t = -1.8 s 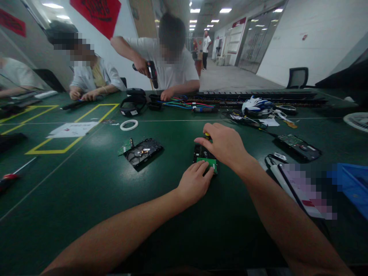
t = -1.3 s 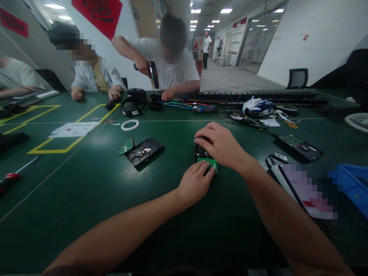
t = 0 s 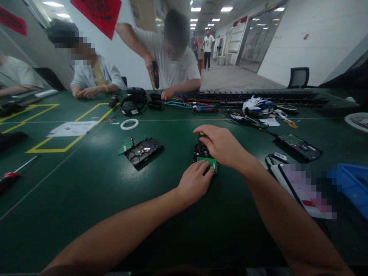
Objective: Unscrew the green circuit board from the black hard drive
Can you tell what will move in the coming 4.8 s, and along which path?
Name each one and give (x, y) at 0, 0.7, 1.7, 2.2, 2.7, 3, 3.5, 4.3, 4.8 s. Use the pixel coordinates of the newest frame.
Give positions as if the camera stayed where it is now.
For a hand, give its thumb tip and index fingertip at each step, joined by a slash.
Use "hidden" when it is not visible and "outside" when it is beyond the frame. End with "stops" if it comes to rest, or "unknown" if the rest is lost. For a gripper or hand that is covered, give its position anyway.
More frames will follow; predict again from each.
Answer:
right hand: (203, 137)/(193, 135) (198, 136)/(198, 133) (204, 137)/(198, 129) (198, 138)/(194, 129) (202, 137)/(195, 130) (197, 135)/(205, 134) (200, 138)/(195, 132) (198, 138)/(196, 135) (197, 139)/(195, 136)

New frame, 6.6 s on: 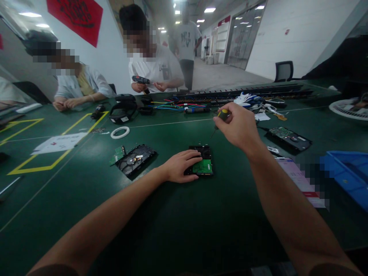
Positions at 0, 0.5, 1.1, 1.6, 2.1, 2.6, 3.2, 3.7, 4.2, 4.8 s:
black hard drive with green circuit board: (201, 161) (198, 164) (191, 168) (191, 167) stops
black and yellow screwdriver: (222, 117) (215, 123) (210, 141) (212, 141) (212, 156) (211, 158) (204, 165) stops
left hand: (197, 179)/(203, 159) (199, 183)/(201, 163) (187, 191)/(194, 168) (193, 187)/(196, 168) (196, 185)/(197, 164) stops
right hand: (218, 118)/(219, 113) (213, 125)/(211, 121) (207, 143)/(208, 142) (212, 142)/(213, 143) (210, 157)/(209, 157) (205, 160)/(205, 159) (199, 167)/(197, 167) (200, 168)/(198, 168) (199, 170)/(197, 171) (198, 168)/(197, 168)

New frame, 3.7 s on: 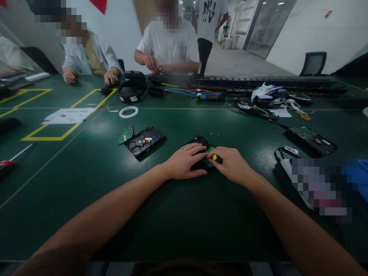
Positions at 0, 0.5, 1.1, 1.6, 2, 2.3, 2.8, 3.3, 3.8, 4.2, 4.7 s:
black and yellow screwdriver: (217, 159) (218, 161) (217, 159) (221, 154) (239, 133) (237, 135) (236, 132) (235, 134) (231, 138) stops
right hand: (212, 159)/(209, 159) (211, 161)/(209, 162) (210, 158)/(208, 159) (217, 154)/(213, 149) (234, 138)/(237, 125) (231, 138)/(234, 123) (232, 140)/(238, 119) (229, 143)/(247, 119) (225, 145)/(237, 123) (222, 147)/(236, 125) (222, 147)/(236, 125)

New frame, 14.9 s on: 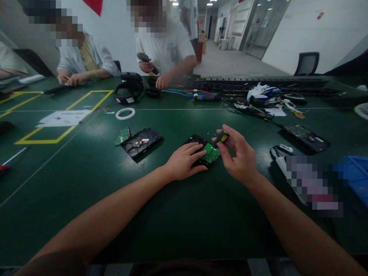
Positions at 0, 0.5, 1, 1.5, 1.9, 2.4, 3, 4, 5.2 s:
black and yellow screwdriver: (221, 138) (223, 141) (220, 139) (221, 139) (222, 141) (221, 141) (219, 137) (218, 130) (220, 133)
right hand: (220, 147)/(223, 126) (219, 146)/(222, 128) (219, 147)/(221, 128) (219, 147)/(223, 127) (217, 147)/(222, 131) (218, 148)/(223, 131) (218, 144)/(220, 127) (218, 135)/(219, 121) (218, 141)/(222, 125)

